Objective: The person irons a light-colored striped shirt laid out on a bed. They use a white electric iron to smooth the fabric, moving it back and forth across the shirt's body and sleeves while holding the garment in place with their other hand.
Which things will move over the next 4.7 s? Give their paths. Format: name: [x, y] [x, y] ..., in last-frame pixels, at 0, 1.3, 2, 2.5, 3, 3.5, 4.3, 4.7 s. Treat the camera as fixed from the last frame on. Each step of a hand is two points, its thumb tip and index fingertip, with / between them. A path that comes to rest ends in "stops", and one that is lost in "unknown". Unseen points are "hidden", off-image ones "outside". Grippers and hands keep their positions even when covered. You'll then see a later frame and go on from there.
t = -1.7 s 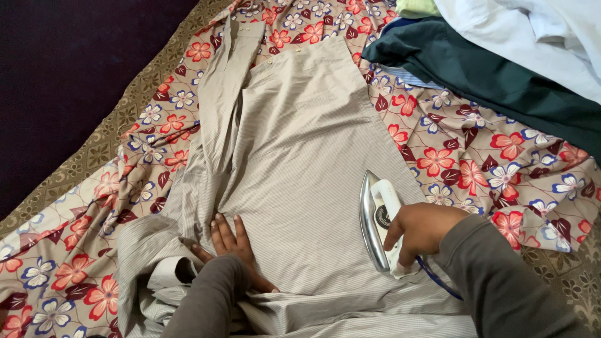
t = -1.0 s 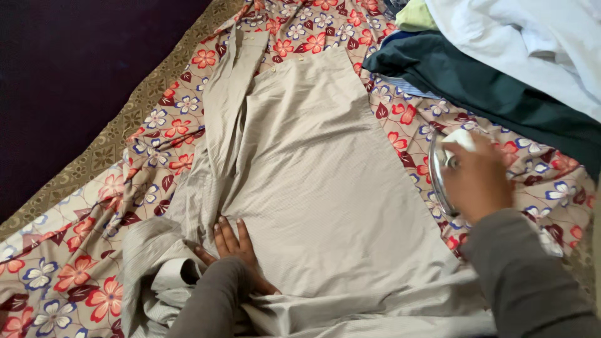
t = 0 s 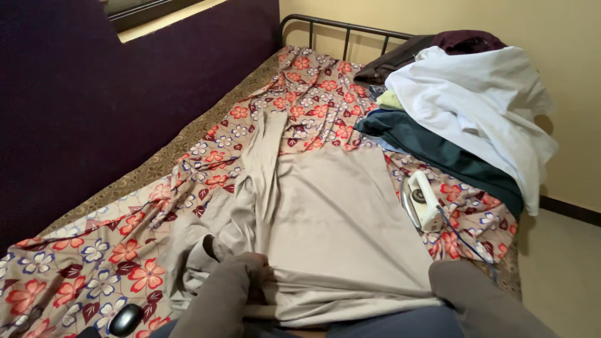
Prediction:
white electric iron: [421, 202] [421, 202] [417, 203] [420, 190] [360, 225] [364, 216] [369, 226] [368, 221]
left hand: [272, 290]/[268, 266] [258, 260]/[244, 233] [286, 271]/[266, 226] [289, 282]/[259, 231] stops
right hand: [440, 297]/[434, 274] [379, 284]/[385, 232] [429, 208]/[441, 189] [435, 211]/[440, 191] [367, 243]/[359, 220] [372, 240]/[367, 214] [376, 255]/[368, 234] [372, 248]/[366, 226]

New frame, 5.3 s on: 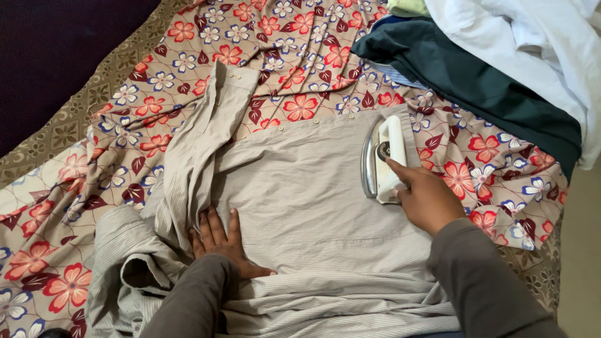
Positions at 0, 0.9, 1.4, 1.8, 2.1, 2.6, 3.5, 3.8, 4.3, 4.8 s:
white electric iron: [384, 158] [393, 182] [396, 148] [400, 183] [400, 167] [400, 162] [391, 155] [393, 155] [398, 194] [396, 195]
right hand: [396, 193]/[388, 159] [415, 212]/[401, 186] [415, 174]/[406, 152] [415, 210]/[405, 184] [407, 191]/[403, 167] [404, 187]/[403, 171] [405, 166]/[395, 153] [405, 168]/[395, 158] [412, 255]/[409, 215] [407, 207]/[413, 174]

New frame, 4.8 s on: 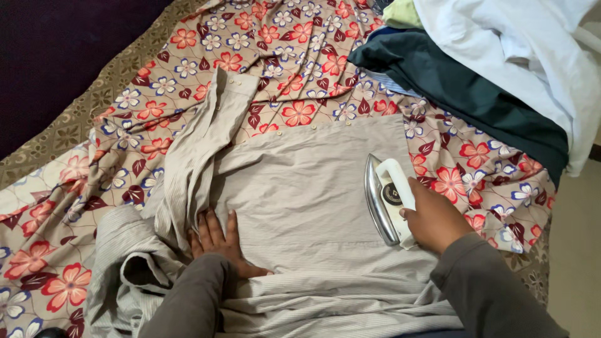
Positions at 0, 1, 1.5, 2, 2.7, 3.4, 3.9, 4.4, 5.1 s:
white electric iron: [392, 200] [374, 180] [387, 197] [365, 208] [359, 229] [326, 257] [308, 255] [353, 194] [339, 216]
left hand: [268, 274]/[227, 207] [269, 275]/[228, 209] [267, 276]/[228, 209] [268, 275]/[228, 208] [265, 277]/[228, 209] [255, 283]/[229, 210] [254, 280]/[229, 209] [251, 279]/[228, 209] [252, 275]/[228, 208]
right hand: [402, 211]/[408, 180] [406, 190]/[397, 160] [424, 198]/[406, 178] [402, 201]/[381, 188] [399, 215]/[373, 208] [360, 260]/[336, 244] [335, 256]/[322, 239] [371, 200]/[368, 185] [362, 221]/[352, 198]

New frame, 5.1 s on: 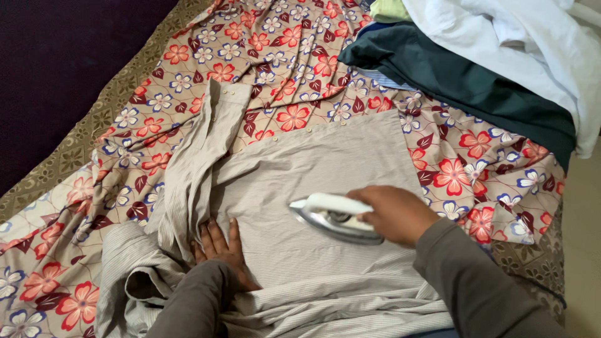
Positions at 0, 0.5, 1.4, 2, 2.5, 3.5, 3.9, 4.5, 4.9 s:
white electric iron: [337, 217] [316, 247] [362, 234] [364, 185] [377, 224] [371, 203] [355, 207] [312, 210] [328, 207]
left hand: [259, 281]/[230, 216] [262, 290]/[231, 219] [262, 292]/[229, 219] [263, 291]/[231, 219] [264, 294]/[231, 221] [264, 292]/[231, 219] [265, 294]/[231, 220] [263, 288]/[232, 218] [264, 287]/[230, 218]
right hand: [360, 220]/[349, 197] [343, 252]/[328, 230] [366, 255]/[374, 245] [369, 202]/[382, 167] [394, 252]/[398, 227] [408, 205]/[386, 184] [394, 206]/[369, 188] [349, 220]/[326, 195] [373, 205]/[357, 185]

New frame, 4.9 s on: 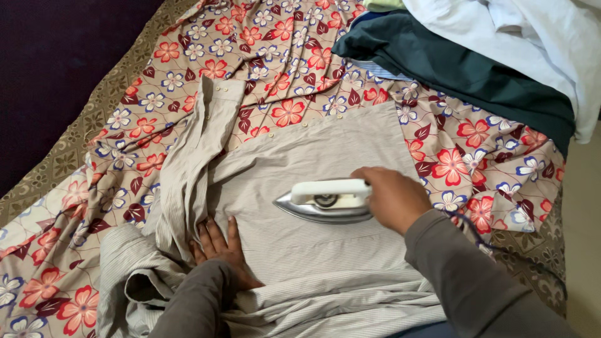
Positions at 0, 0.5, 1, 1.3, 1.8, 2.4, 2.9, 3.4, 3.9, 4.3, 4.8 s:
white electric iron: [326, 200] [333, 203] [303, 224] [301, 226] [320, 191] [369, 164] [337, 182] [337, 218] [333, 157] stops
right hand: [371, 196]/[354, 177] [370, 201]/[363, 182] [332, 257]/[326, 221] [338, 256]/[299, 231] [326, 228]/[315, 192] [353, 187]/[361, 157] [344, 216]/[333, 183] [366, 258]/[336, 232] [341, 184]/[339, 153] [341, 182]/[333, 160] [344, 187]/[332, 159]

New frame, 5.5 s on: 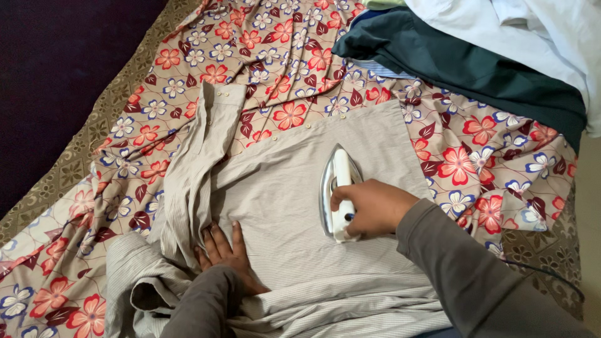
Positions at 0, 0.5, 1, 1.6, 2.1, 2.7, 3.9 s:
white electric iron: [340, 192] [345, 182] [371, 140] [332, 212] [331, 208] [329, 208] [323, 217]
light grey striped shirt: [280, 225] [280, 225] [280, 225] [280, 225] [281, 212] [279, 204] [267, 210]
left hand: [270, 290]/[234, 219] [266, 277]/[234, 217] [270, 287]/[236, 220] [267, 267]/[238, 216] [217, 177]/[209, 167] [193, 154]/[188, 151] [324, 281]/[294, 240]
right hand: [352, 235]/[338, 210] [347, 218]/[341, 192] [373, 166]/[367, 141] [361, 251]/[338, 211] [344, 286]/[335, 226] [346, 277]/[339, 224] [336, 253]/[315, 230]

